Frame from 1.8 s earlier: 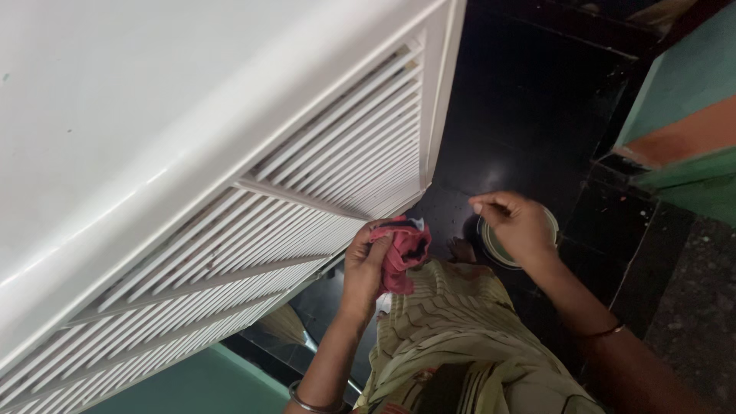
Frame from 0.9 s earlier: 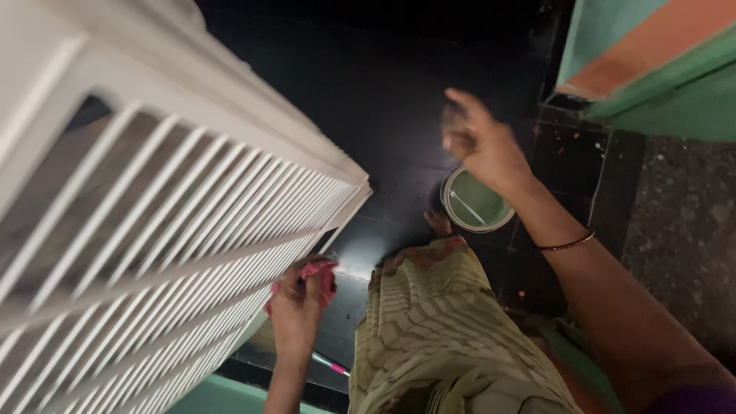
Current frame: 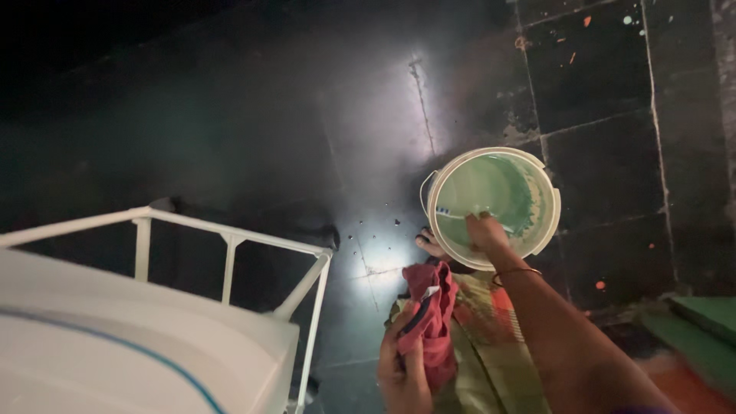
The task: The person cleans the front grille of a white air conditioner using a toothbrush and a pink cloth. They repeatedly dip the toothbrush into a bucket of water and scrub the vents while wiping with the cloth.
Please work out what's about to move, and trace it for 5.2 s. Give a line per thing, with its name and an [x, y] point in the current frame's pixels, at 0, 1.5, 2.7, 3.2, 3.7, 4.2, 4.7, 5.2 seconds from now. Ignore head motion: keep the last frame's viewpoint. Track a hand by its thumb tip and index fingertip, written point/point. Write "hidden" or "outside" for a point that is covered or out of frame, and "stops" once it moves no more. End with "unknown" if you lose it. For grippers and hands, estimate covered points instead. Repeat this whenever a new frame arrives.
pink cloth: [432, 320] outside outside outside outside outside outside outside
white toothbrush with blue bristles: [463, 216] outside outside hidden hidden hidden hidden hidden
left hand: [414, 334]/[412, 312] outside outside outside outside outside outside outside
right hand: [466, 215]/[470, 215] outside outside unknown

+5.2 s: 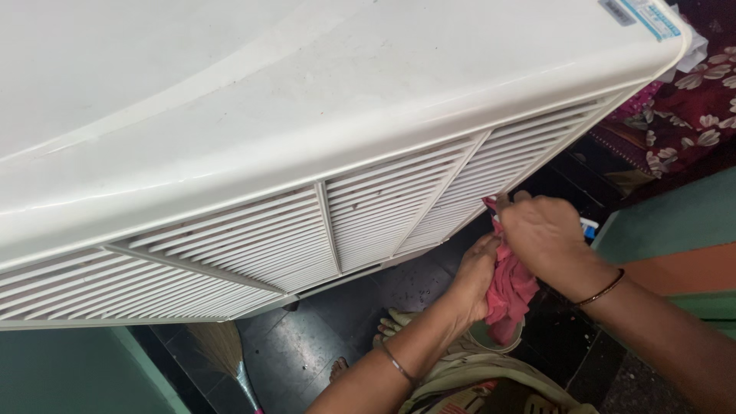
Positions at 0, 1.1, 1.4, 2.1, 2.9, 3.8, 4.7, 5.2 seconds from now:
pink cloth: [509, 287] [440, 264] [412, 280] [412, 296] [418, 282] [415, 271] [413, 274] [411, 276]
white toothbrush with blue bristles: [543, 215] [559, 246] [512, 253] [532, 228] [509, 235] [475, 244] [469, 245] [465, 245]
left hand: [498, 235]/[517, 233] [427, 250]/[435, 244] [404, 265]/[410, 259] [405, 284]/[414, 278] [407, 272]/[417, 281] [403, 263]/[411, 268] stops
right hand: [512, 226]/[504, 197] [551, 244]/[543, 236] [514, 258]/[512, 251] [535, 244]/[536, 217] [522, 253]/[519, 231] [495, 258]/[491, 232] [488, 260]/[475, 238] [471, 259]/[466, 232]

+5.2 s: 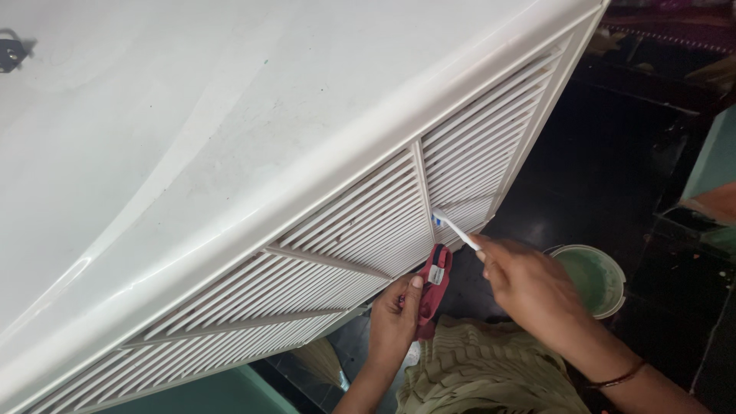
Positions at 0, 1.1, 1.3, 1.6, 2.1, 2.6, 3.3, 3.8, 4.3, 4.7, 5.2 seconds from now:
white toothbrush with blue bristles: [477, 246] [531, 229] [530, 225] [486, 235] [508, 219] [478, 237] [472, 247] [527, 218] [506, 230] [538, 211] [555, 233]
left hand: [419, 278]/[429, 280] [415, 269]/[419, 270] [418, 272]/[421, 270] [421, 273]/[423, 270] [414, 272]/[416, 269] [414, 270]/[417, 265] [418, 272]/[428, 275] [418, 271]/[425, 274] [424, 270]/[428, 268] [418, 270]/[427, 270] [422, 271]/[430, 274]
right hand: [487, 260]/[476, 230] [536, 253]/[530, 228] [546, 243]/[537, 216] [507, 241]/[504, 217] [502, 234]/[501, 215] [498, 250]/[489, 230] [489, 259]/[484, 235] [528, 238]/[529, 222] [526, 236]/[526, 213] [539, 226]/[538, 206] [567, 244]/[563, 234]

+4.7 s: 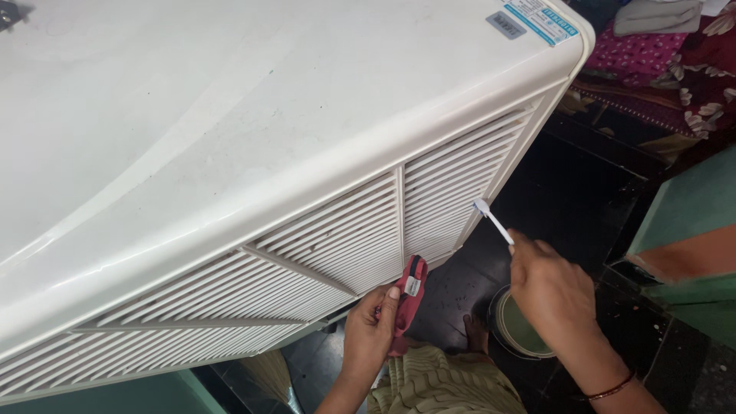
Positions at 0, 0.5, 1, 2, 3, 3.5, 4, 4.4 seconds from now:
pink cloth: [408, 301] [411, 303] [469, 304] [490, 322] [408, 308] [415, 305] [414, 306] [416, 301]
white toothbrush with blue bristles: [509, 239] [523, 262] [544, 311] [532, 308] [504, 240] [495, 235] [495, 220] [471, 233]
left hand: [396, 288]/[403, 289] [399, 289]/[406, 294] [468, 297]/[465, 293] [487, 317]/[489, 311] [403, 291]/[411, 287] [409, 292]/[418, 286] [406, 294]/[414, 288] [408, 289]/[417, 282]
right hand: [510, 252]/[509, 235] [534, 272]/[530, 263] [549, 317]/[546, 309] [537, 321]/[536, 314] [507, 255]/[505, 226] [500, 252]/[496, 225] [499, 244]/[495, 214] [480, 246]/[481, 223]

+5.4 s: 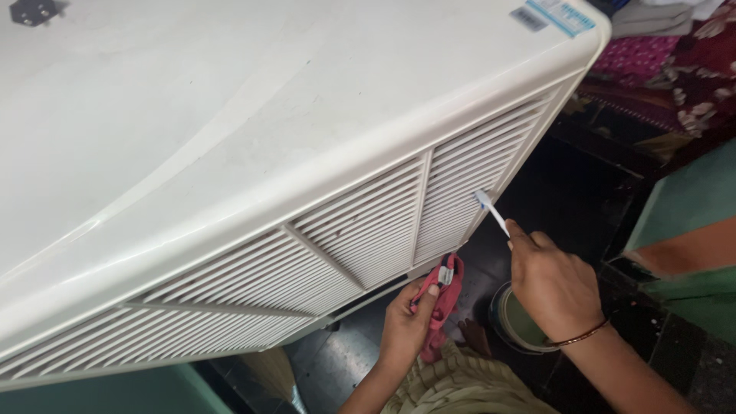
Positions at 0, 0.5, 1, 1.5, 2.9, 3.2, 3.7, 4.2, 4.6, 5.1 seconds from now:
pink cloth: [443, 299] [441, 298] [447, 298] [451, 298] [463, 298] [463, 295] [465, 295] [463, 296] [461, 289] [468, 295]
white toothbrush with blue bristles: [508, 231] [517, 242] [533, 217] [525, 216] [536, 213] [527, 210] [553, 225] [545, 218] [542, 211] [566, 221]
left hand: [435, 289]/[441, 281] [433, 287]/[441, 279] [437, 290]/[447, 283] [442, 289]/[451, 282] [453, 286]/[461, 280] [453, 285]/[463, 279] [455, 283]/[465, 279] [453, 283]/[462, 274] [451, 280]/[461, 273] [459, 280]/[469, 274]
right hand: [500, 251]/[502, 227] [529, 261]/[518, 235] [536, 240]/[539, 212] [530, 240]/[535, 213] [545, 235]/[542, 202] [534, 236]/[537, 206] [558, 254]/[555, 215] [551, 236]/[549, 207] [543, 234]/[545, 198] [564, 246]/[565, 205]

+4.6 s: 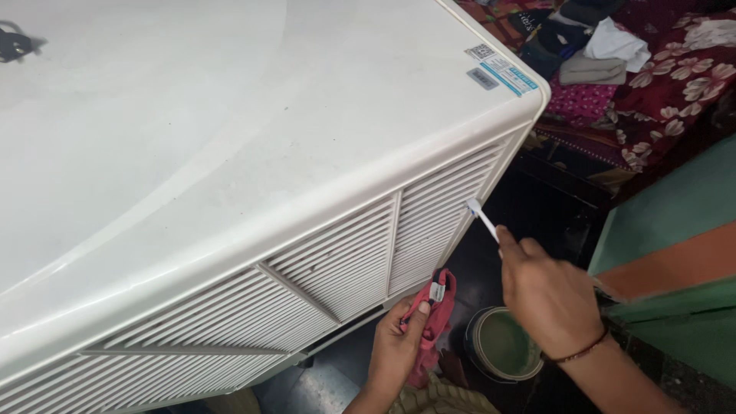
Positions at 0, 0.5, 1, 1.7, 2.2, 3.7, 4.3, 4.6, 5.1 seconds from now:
pink cloth: [436, 317] [442, 323] [441, 320] [441, 320] [441, 320] [442, 295] [440, 292] [442, 291] [449, 289]
white toothbrush with blue bristles: [503, 240] [523, 249] [500, 227] [529, 247] [523, 239] [529, 219] [557, 233] [540, 212] [536, 207]
left hand: [426, 309]/[435, 302] [433, 309]/[442, 302] [432, 310]/[441, 303] [430, 306]/[440, 300] [431, 307]/[438, 297] [433, 279]/[445, 273] [430, 276]/[443, 266] [434, 276]/[444, 265] [439, 276]/[450, 266]
right hand: [505, 262]/[505, 229] [524, 272]/[522, 235] [505, 248]/[506, 217] [529, 263]/[526, 229] [523, 250]/[517, 214] [535, 238]/[530, 213] [568, 264]/[566, 229] [545, 232]/[541, 196] [547, 229]/[545, 195]

